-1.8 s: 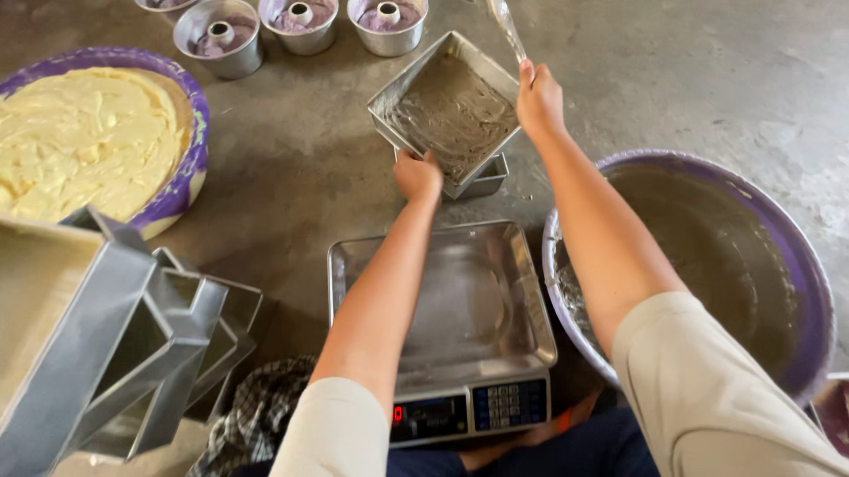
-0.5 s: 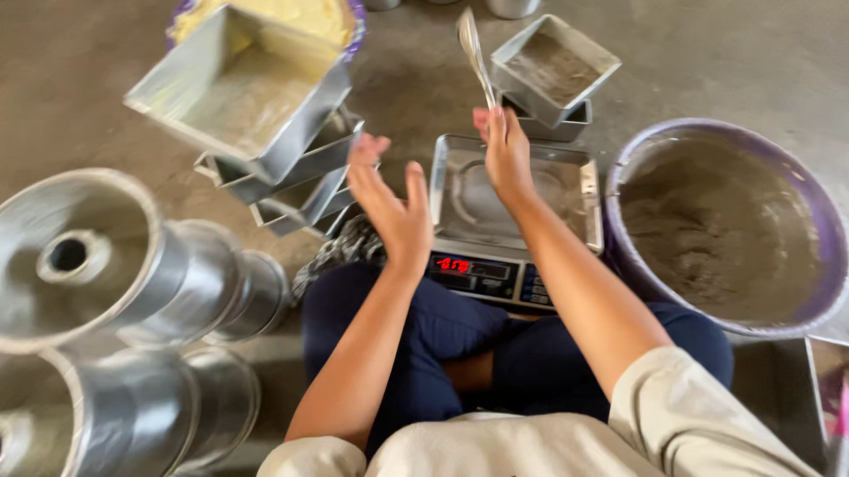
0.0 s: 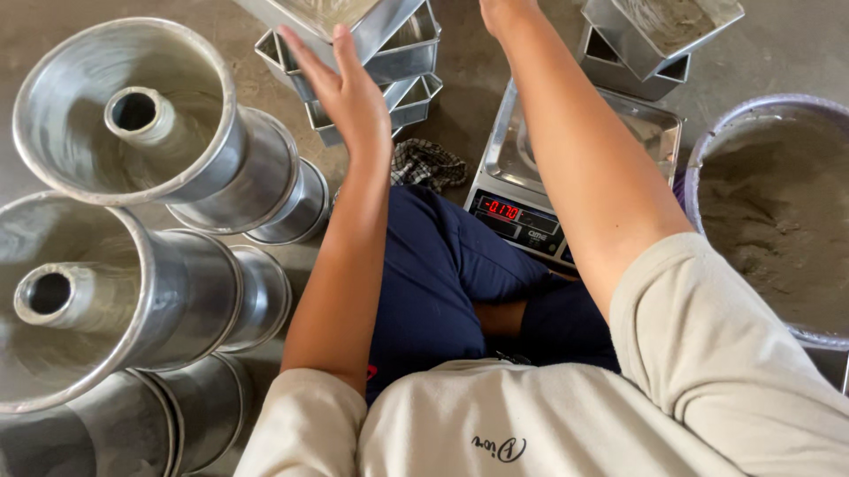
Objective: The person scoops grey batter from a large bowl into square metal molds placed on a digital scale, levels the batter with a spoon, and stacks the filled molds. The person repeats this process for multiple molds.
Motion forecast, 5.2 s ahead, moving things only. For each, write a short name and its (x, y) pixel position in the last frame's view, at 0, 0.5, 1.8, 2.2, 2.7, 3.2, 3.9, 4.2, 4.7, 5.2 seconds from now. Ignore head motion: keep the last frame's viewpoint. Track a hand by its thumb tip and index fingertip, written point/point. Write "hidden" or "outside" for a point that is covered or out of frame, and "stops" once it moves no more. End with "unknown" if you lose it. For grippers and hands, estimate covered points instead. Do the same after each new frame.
metal spoon: hidden hidden (675, 178) (702, 184) (711, 181) (716, 179) (824, 280) (787, 233) (786, 197) (811, 289)
square metal mold: (338, 16) (336, 11) (599, 159) stops
left hand: (338, 32)/(283, 23) (340, 43)/(297, 44) (536, 180)/(532, 164) (567, 234)/(572, 218) (583, 298)/(593, 292) (582, 293)/(596, 289) (645, 252)/(654, 246) (553, 144)/(558, 137) (495, 132)/(499, 123) (500, 138)/(505, 132)

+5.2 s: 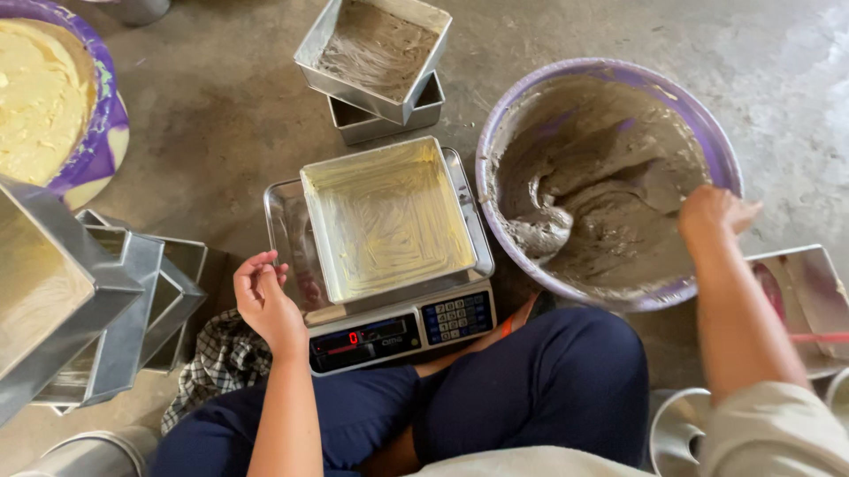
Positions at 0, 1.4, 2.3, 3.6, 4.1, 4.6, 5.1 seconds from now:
metal spoon: (667, 199) (558, 185) (575, 213) (509, 152) (612, 230) (549, 172) (406, 228)
left hand: (265, 266)/(265, 257) (277, 266)/(282, 258) (280, 265)/(286, 257) (281, 269)/(284, 262) (275, 268)/(283, 261) (269, 271)/(275, 263) (272, 273)/(278, 266)
right hand: (650, 199)/(666, 213) (582, 221)/(576, 210) (599, 227)/(596, 222) (531, 202)/(528, 185) (632, 239)/(627, 234) (562, 205)/(556, 196) (470, 241)/(451, 226)

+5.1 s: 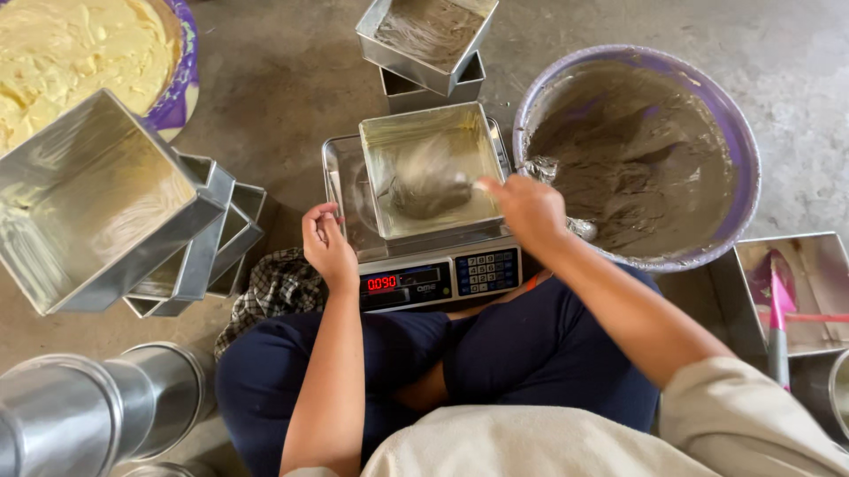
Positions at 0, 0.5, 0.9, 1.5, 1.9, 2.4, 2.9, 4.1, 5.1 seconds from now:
metal spoon: (451, 182) (615, 147) (637, 222) (585, 124) (446, 167) (612, 197) (660, 212) (594, 197) (556, 193)
left hand: (327, 215)/(333, 209) (331, 212)/(336, 206) (330, 211)/(336, 205) (331, 211)/(336, 205) (333, 211)/(338, 205) (335, 211)/(340, 204) (328, 209)/(332, 203) (347, 211)/(352, 203) (572, 255)/(551, 226)
right hand: (508, 197)/(492, 183) (632, 186)/(624, 179) (658, 230)/(656, 229) (595, 164)/(588, 150) (486, 182)/(476, 166) (636, 202)/(629, 201) (691, 210)/(694, 209) (625, 192)/(622, 194) (580, 207)/(572, 211)

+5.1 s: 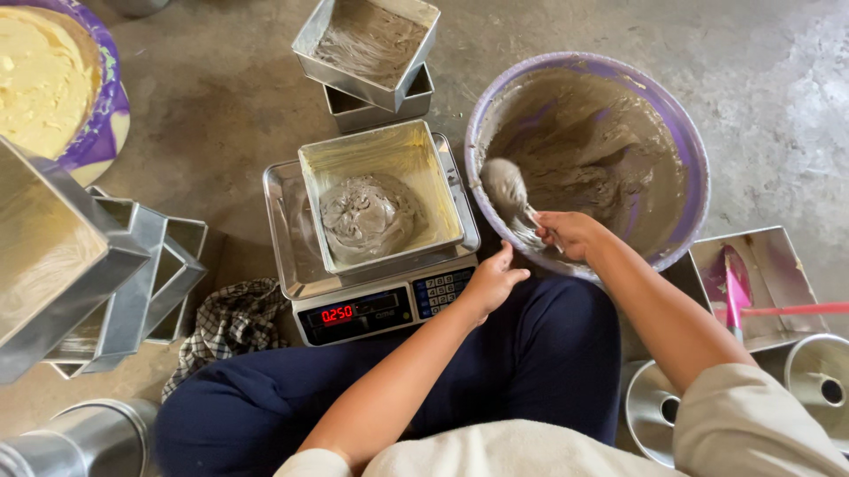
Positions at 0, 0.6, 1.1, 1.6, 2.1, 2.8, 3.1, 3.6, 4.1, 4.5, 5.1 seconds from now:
metal spoon: (515, 201) (421, 160) (522, 103) (596, 216) (537, 170) (388, 161) (553, 87) (584, 235) (584, 232) (542, 179) (513, 173)
left hand: (527, 271)/(507, 241) (249, 250)/(249, 236) (230, 255)/(228, 238) (231, 252)/(230, 236) (230, 257)/(230, 241) (235, 254)/(236, 238) (239, 254)/(240, 238) (263, 247)/(262, 233) stops
right hand: (539, 215)/(533, 218) (466, 200)/(458, 175) (532, 159)/(523, 146) (612, 219)/(614, 224) (553, 199)/(545, 197) (419, 190)/(410, 187) (561, 141)/(551, 126) (616, 231)/(602, 226) (608, 239)/(597, 231) (576, 199)/(557, 185) (526, 188)/(523, 181)

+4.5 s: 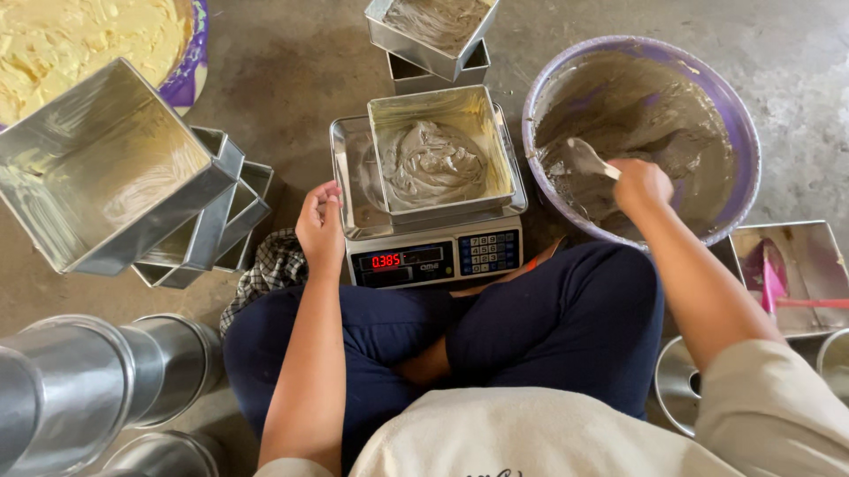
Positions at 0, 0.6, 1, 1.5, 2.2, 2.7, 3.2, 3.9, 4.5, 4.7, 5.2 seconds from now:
metal spoon: (593, 160) (562, 155) (528, 99) (560, 87) (622, 187) (533, 137) (446, 152) (448, 183) (489, 141) (493, 172) (499, 182)
right hand: (626, 181)/(608, 167) (574, 170)/(571, 164) (551, 153)/(544, 138) (585, 134)/(569, 125) (636, 206)/(645, 203) (563, 161)/(565, 141) (476, 170)/(474, 165) (466, 188)/(458, 179) (522, 146)/(523, 144) (521, 170)/(522, 168) (525, 186)/(525, 180)

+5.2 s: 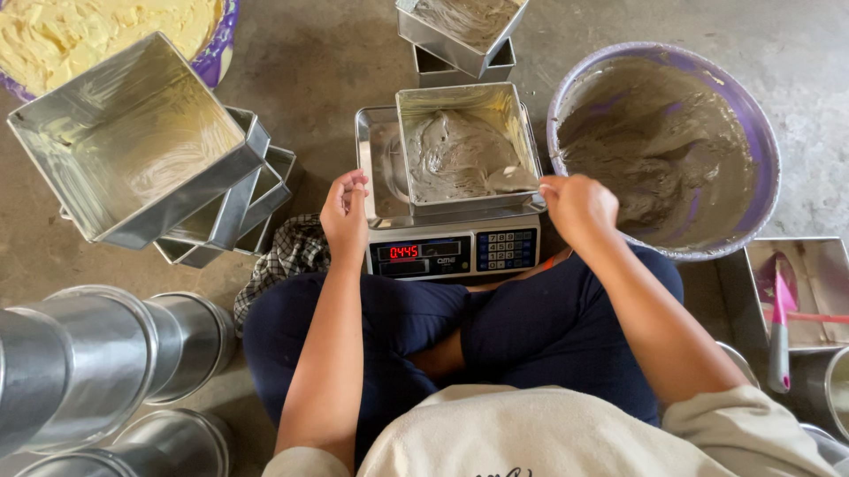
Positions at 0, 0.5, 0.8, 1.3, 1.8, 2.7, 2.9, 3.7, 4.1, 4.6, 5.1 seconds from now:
metal spoon: (517, 182) (488, 132) (485, 177) (497, 124) (465, 156) (436, 127) (437, 131) (489, 183) (454, 126) (469, 142) (495, 182)
right hand: (544, 187)/(544, 181) (506, 154)/(502, 141) (519, 184)/(509, 168) (515, 137)/(515, 133) (485, 166)/(473, 152) (464, 143)/(459, 129) (459, 141)/(455, 128) (518, 182)/(503, 172) (480, 138)/(473, 129) (498, 150)/(488, 141) (524, 179)/(511, 170)

